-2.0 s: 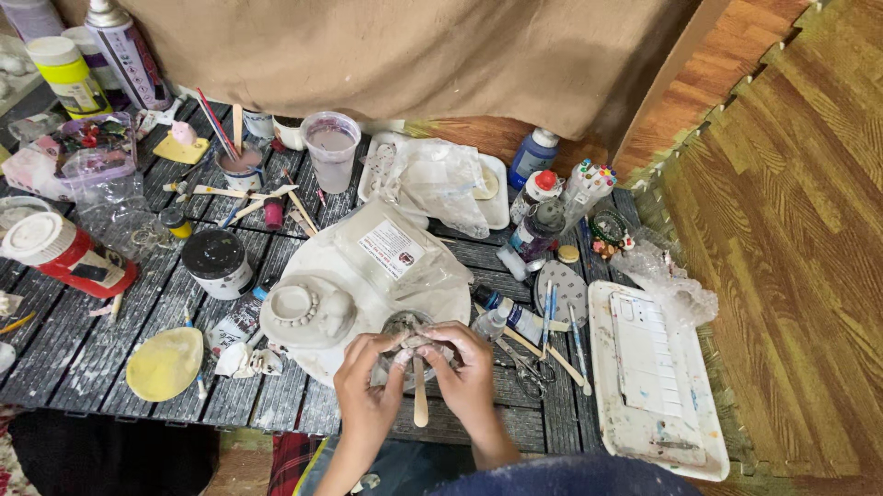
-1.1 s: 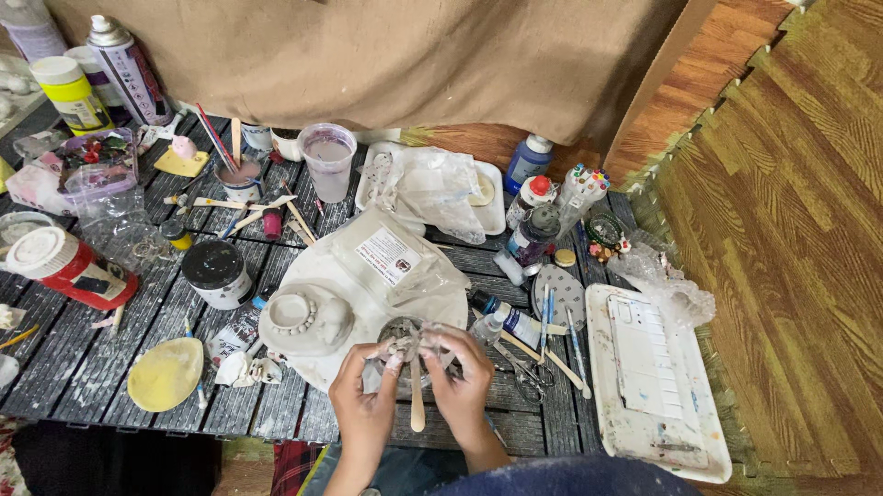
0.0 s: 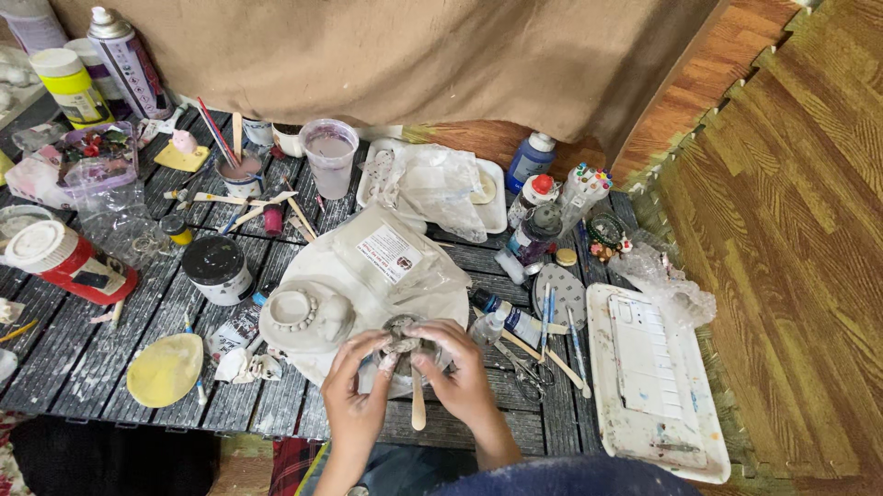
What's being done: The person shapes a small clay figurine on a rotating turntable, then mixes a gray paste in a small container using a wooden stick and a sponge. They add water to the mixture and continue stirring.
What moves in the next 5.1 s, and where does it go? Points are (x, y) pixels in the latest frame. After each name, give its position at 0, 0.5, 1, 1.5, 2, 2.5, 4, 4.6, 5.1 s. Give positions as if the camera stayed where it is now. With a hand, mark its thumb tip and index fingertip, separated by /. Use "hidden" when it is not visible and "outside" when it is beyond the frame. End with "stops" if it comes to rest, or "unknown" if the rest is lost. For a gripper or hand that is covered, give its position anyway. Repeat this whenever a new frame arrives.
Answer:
left hand: (389, 363)/(383, 340) (397, 365)/(392, 345) (407, 373)/(396, 349) (404, 377)/(394, 357) (397, 373)/(385, 342) (393, 374)/(382, 343) (400, 373)/(390, 341) (401, 372)/(393, 343) (397, 367)/(390, 346)
right hand: (415, 354)/(412, 331) (426, 348)/(429, 331) (424, 356)/(426, 342) (426, 359)/(430, 345) (440, 344)/(440, 326) (418, 352)/(423, 339) (425, 342)/(422, 333) (410, 354)/(402, 334) (410, 352)/(413, 342)

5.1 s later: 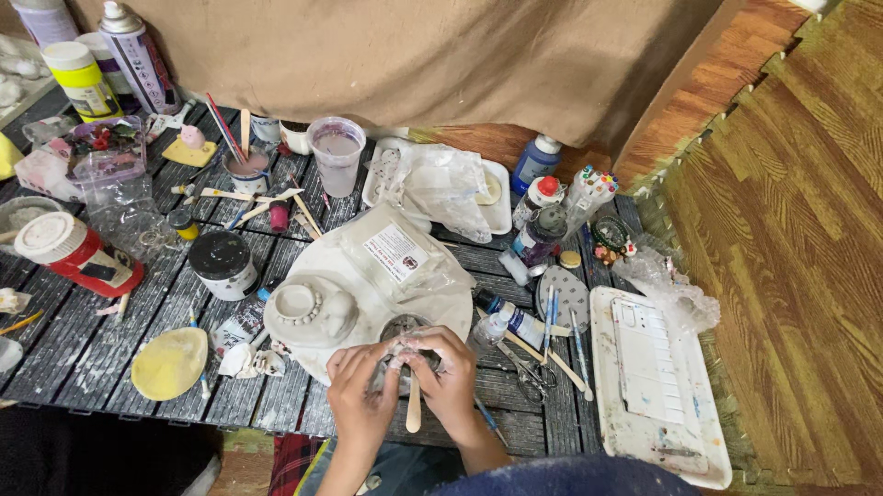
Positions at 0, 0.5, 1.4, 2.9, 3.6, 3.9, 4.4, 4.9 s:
left hand: (395, 364)/(388, 344) (396, 361)/(389, 340) (403, 385)/(401, 355) (397, 407)/(393, 350) (384, 394)/(397, 358) (373, 381)/(386, 357) (386, 382)/(398, 357) (384, 382)/(398, 356)
right hand: (408, 350)/(411, 340) (408, 346)/(414, 341) (412, 345)/(418, 352) (427, 265)/(449, 237) (433, 273)/(452, 287) (438, 265)/(453, 273) (417, 237)/(435, 246) (404, 220)/(414, 223)

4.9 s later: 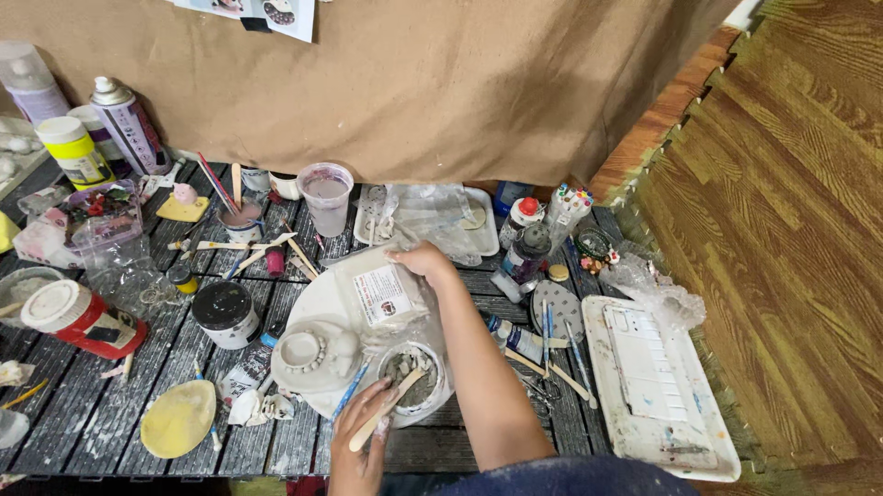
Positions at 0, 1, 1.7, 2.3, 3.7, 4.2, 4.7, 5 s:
labeled plastic bag of clay: (386, 295) (470, 214) (420, 262) (417, 243) stops
round white turntable: (371, 339) (397, 401) (397, 401) (386, 381) (371, 361) stops
gray clay figurine: (315, 357) (315, 357) (315, 357) (315, 357) (337, 424) (329, 383) stops
left hand: (382, 420)/(393, 392) (403, 485)/(408, 473) outside (415, 468)/(416, 449) (359, 455)/(299, 378) (375, 392)/(293, 354) (340, 361)/(340, 302) (345, 363)/(348, 318)
right hand: (389, 257)/(400, 258) (484, 193)/(500, 185) (430, 286)/(426, 268) (442, 293)/(442, 269) (446, 415)/(472, 403) (420, 433)/(431, 431) stops

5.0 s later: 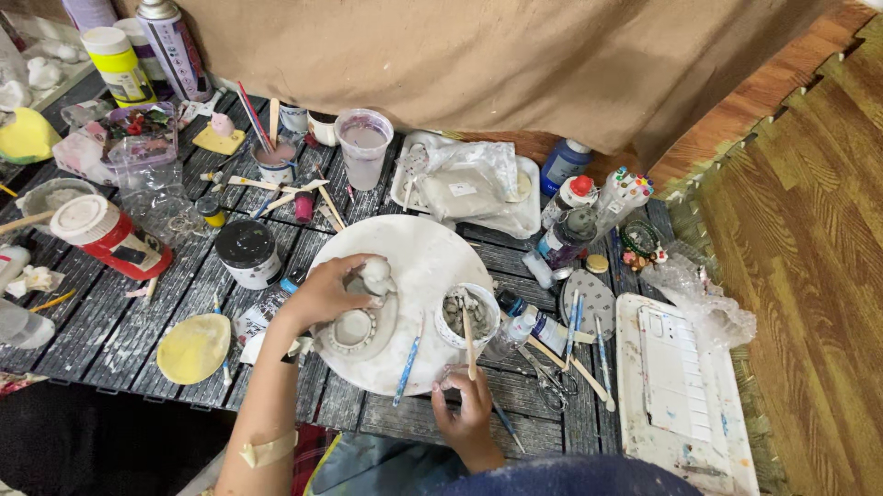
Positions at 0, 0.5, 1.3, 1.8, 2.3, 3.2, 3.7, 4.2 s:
small white container of gray paste: (468, 317) (468, 317) (468, 317) (468, 317) (468, 317) (378, 359) (364, 361) (364, 361)
wooden stirring stick: (469, 342) (469, 342) (469, 342) (469, 342) (469, 342) (469, 342) (339, 352) (341, 345)
round white turntable: (400, 304) (400, 304) (396, 304) (396, 306) (396, 307) (380, 312) stops
gray clay figurine: (360, 311) (360, 315) (363, 319) (333, 274) stops
left hand: (369, 305)/(378, 263) (362, 310)/(372, 270) (348, 307)/(360, 270) (336, 296)/(343, 260) (313, 393)/(317, 376) (335, 372)/(283, 327) (342, 363)/(327, 338) (341, 358)/(330, 338)
right hand: (436, 385)/(449, 382) (436, 383)/(448, 381) (446, 374)/(456, 366) (444, 380)/(454, 372) (497, 401)/(512, 396) (386, 361)/(387, 336) (357, 358)/(365, 342) (362, 352)/(362, 337)

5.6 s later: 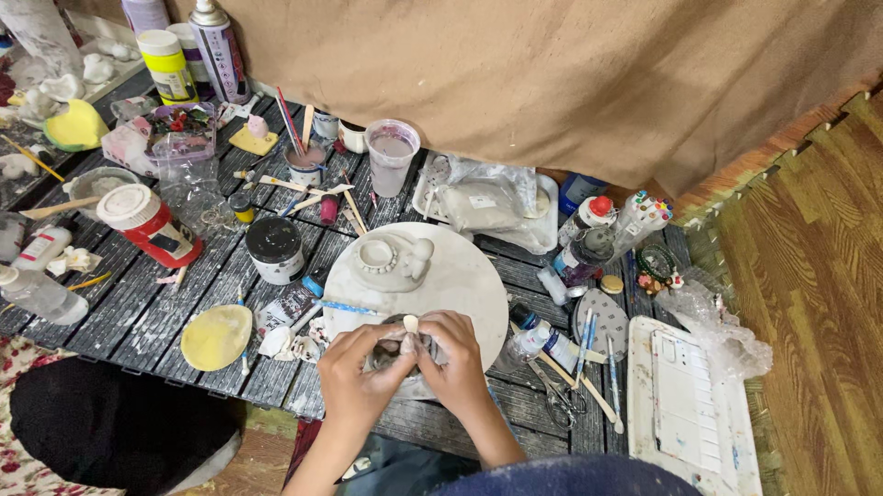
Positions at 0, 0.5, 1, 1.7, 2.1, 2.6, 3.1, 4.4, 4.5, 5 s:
small white container of gray paste: (397, 354) (397, 354) (397, 354) (406, 344) (414, 348) (420, 346) (421, 348) stops
wooden stirring stick: (410, 332) (417, 337) (446, 323) (426, 362) (467, 352) (444, 323) (474, 343) (471, 346) (462, 346) (473, 337)
left hand: (410, 348)/(399, 330) (411, 342)/(401, 328) (381, 351)/(383, 328) (421, 382)/(373, 303) (431, 386)/(376, 316) (429, 387)/(391, 320) (436, 386)/(393, 323) (425, 392)/(390, 327) (429, 393)/(392, 328) (434, 395)/(399, 327)
right hand: (415, 343)/(420, 329) (419, 348)/(421, 329) (448, 323)/(452, 320) (431, 371)/(433, 356) (475, 355)/(473, 346) (454, 315)/(451, 311) (482, 326)/(466, 336) (489, 343)/(478, 338) (477, 333)/(465, 338) (480, 325)/(476, 329)

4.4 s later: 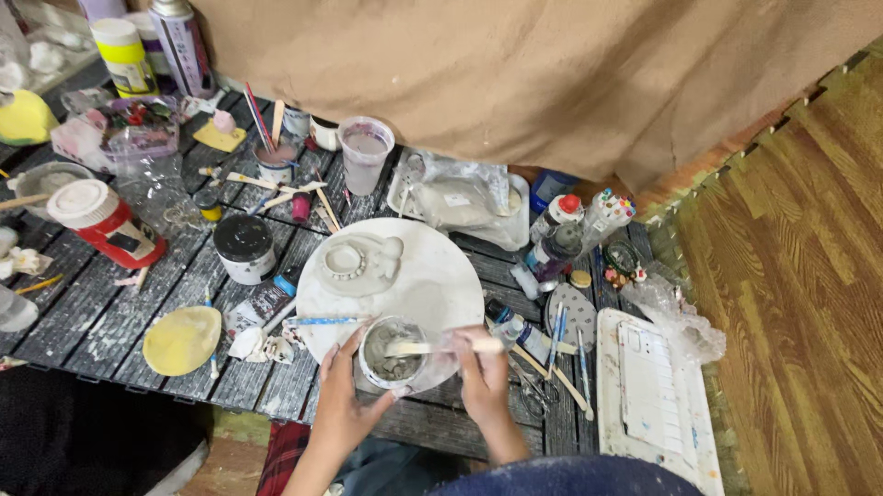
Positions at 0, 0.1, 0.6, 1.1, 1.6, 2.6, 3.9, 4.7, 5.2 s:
small white container of gray paste: (392, 354) (393, 356) (397, 355) (412, 357) (400, 356) (417, 350) stops
wooden stirring stick: (441, 347) (433, 348) (442, 338) (469, 355) (439, 340) (450, 311) stops
round white turntable: (390, 304) (390, 304) (390, 304) (390, 304) (390, 304) (384, 311) (386, 324) (399, 354) (405, 352)
round yellow sponge: (182, 340) (182, 340) (182, 340) (182, 340) (182, 340) (182, 340) (297, 361) (376, 140) (362, 170)
left hand: (397, 394)/(360, 331) (400, 395)/(362, 332) (405, 398)/(369, 331) (403, 400)/(379, 333) (416, 397)/(373, 329) (430, 387)/(362, 341) (265, 342)/(287, 339) (311, 367)/(303, 345) (313, 375)/(305, 356)
right hand: (459, 343)/(448, 339) (448, 334)/(435, 339) (450, 326)/(446, 330) (483, 348)/(465, 354) (445, 333)/(443, 335) (501, 368)/(530, 341) (402, 375)/(403, 334) (401, 145)/(395, 130) (383, 182)/(385, 175)

